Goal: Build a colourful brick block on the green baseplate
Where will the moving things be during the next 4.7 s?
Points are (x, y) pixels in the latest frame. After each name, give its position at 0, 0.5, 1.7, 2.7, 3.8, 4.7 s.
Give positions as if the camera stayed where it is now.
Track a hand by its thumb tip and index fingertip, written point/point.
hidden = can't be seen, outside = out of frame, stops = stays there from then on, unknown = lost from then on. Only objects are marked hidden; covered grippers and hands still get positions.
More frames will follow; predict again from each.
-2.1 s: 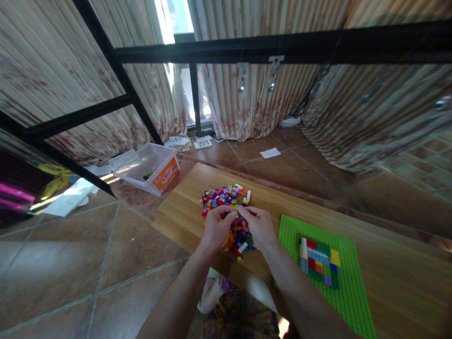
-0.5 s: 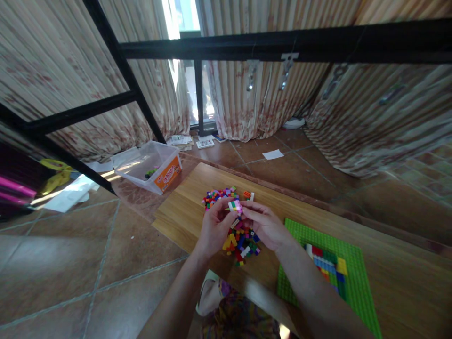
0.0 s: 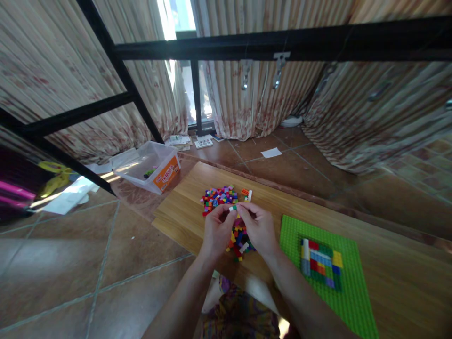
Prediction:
left hand: (238, 211)/(238, 209) (239, 213)/(239, 214) (236, 206)/(239, 213) (232, 204)/(234, 213) (241, 211)/(241, 215) (241, 210)/(245, 222)

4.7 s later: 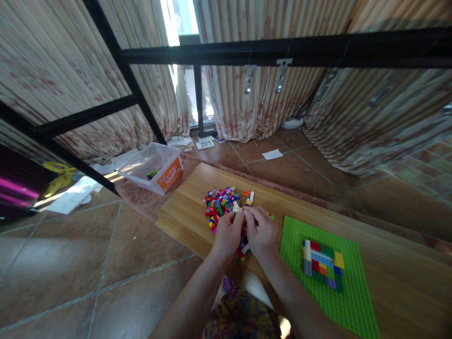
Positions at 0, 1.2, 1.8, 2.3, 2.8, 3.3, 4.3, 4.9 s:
small multicolour brick assembly: hidden hidden (238, 213) (240, 214) (241, 218) (237, 215) (236, 213) (214, 212)
left hand: (244, 211)/(248, 222) (241, 214)/(244, 225) (234, 208)/(237, 214) (238, 210)/(241, 216) (236, 209)/(238, 218) (235, 210)/(238, 215) (235, 214)/(237, 212) (215, 210)/(218, 210)
right hand: (247, 212)/(240, 211) (247, 213)/(238, 216) (245, 212)/(240, 210) (241, 210)/(236, 211) (244, 210)/(241, 214) (237, 212)/(236, 215) (242, 207)/(235, 206) (236, 188)/(230, 188)

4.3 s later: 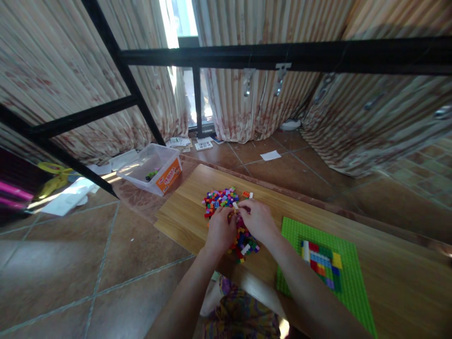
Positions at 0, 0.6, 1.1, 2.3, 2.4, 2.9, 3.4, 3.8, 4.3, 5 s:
small multicolour brick assembly: (235, 214) (213, 213) (232, 213) (231, 214) (231, 215) (222, 216) (229, 212) (234, 219) (236, 220) (242, 216)
small light blue brick: hidden hidden hidden hidden hidden hidden (233, 209) (237, 218) (241, 218) hidden
left hand: (235, 215)/(237, 213) (214, 212)/(218, 211) (234, 212)/(234, 215) (233, 216)/(233, 219) (232, 217)/(234, 217) (224, 214)/(227, 211) (233, 209)/(233, 214) (238, 215)/(236, 218) (234, 218)/(234, 221) (238, 217)/(238, 213)
right hand: (241, 208)/(235, 207) (235, 190)/(229, 189) (237, 215)/(228, 212) (242, 207)/(238, 206) (238, 199)/(234, 199) (227, 192)/(223, 192) (233, 212)/(225, 199) (235, 222)/(232, 217) (241, 223)/(237, 218) (248, 220)/(243, 214)

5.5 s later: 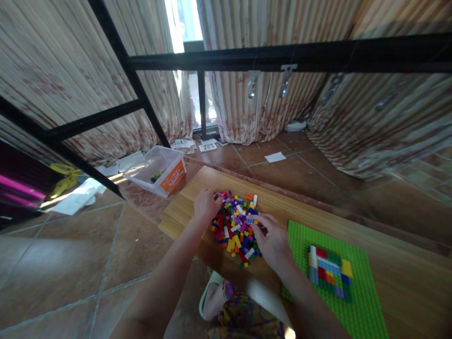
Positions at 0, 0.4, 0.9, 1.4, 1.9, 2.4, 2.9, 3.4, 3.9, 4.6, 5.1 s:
small multicolour brick assembly: (250, 219) (250, 219) (244, 236) (250, 226) hidden hidden hidden hidden (239, 222) (243, 231) (249, 217)
left hand: (220, 197)/(217, 196) (224, 203)/(224, 201) (248, 239)/(245, 240) (243, 231)/(241, 233) (231, 218)/(237, 216) (222, 209)/(226, 204) (217, 212)/(225, 208) (220, 207)/(221, 200) (240, 221)/(244, 223) (244, 232)/(241, 239) (236, 223)/(238, 227)
right hand: (253, 223)/(248, 218) (255, 222)/(250, 218) (246, 238)/(242, 236) (251, 225)/(248, 225) (234, 197)/(232, 199) (238, 199)/(234, 201) (225, 204)/(229, 201) (232, 206)/(231, 200) (240, 219)/(238, 217) (243, 231)/(242, 237) (250, 216)/(248, 219)

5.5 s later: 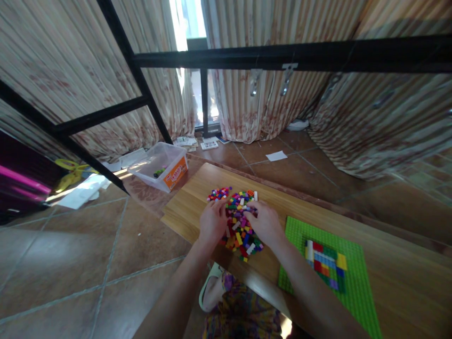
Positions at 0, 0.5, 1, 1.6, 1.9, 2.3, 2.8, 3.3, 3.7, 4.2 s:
small multicolour brick assembly: (245, 211) (248, 211) (248, 214) (240, 233) (246, 215) (239, 231) (239, 232) (241, 224) (241, 222) (242, 220)
left hand: (224, 206)/(228, 203) (217, 207)/(218, 204) (220, 209)/(220, 208) (240, 234)/(236, 234) (221, 213)/(223, 209) (223, 227)/(227, 218) (229, 234)/(228, 219) (240, 229)/(239, 223) (238, 222)/(242, 229) (235, 214)/(239, 224)
right hand: (247, 212)/(245, 207) (249, 213)/(245, 212) (249, 216)/(245, 215) (243, 229)/(240, 234) (247, 215)/(244, 216) (241, 234)/(237, 231) (242, 235)/(237, 234) (243, 227)/(238, 228) (244, 225)/(238, 229) (243, 218)/(239, 224)

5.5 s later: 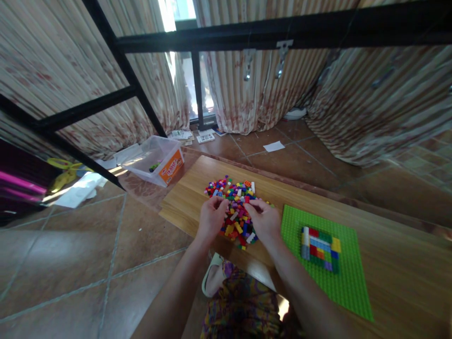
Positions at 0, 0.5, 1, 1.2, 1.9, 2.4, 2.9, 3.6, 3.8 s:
small multicolour brick assembly: (246, 201) (251, 214) (242, 236) (241, 236) (240, 237) (250, 244) (258, 253) (262, 257) (266, 258)
left hand: (229, 200)/(230, 206) (216, 228)/(216, 219) (219, 233)/(220, 232) (221, 234)/(220, 230) (237, 247)/(240, 239) (247, 248)/(252, 246) (256, 256)/(257, 255) (262, 262)/(264, 262) (263, 267)/(267, 261)
right hand: (245, 204)/(244, 204) (253, 216)/(249, 213) (244, 238)/(241, 238) (250, 234)/(246, 233) (242, 241)/(239, 238) (254, 248)/(250, 241) (265, 258)/(259, 254) (267, 261)/(261, 260) (271, 260)/(263, 257)

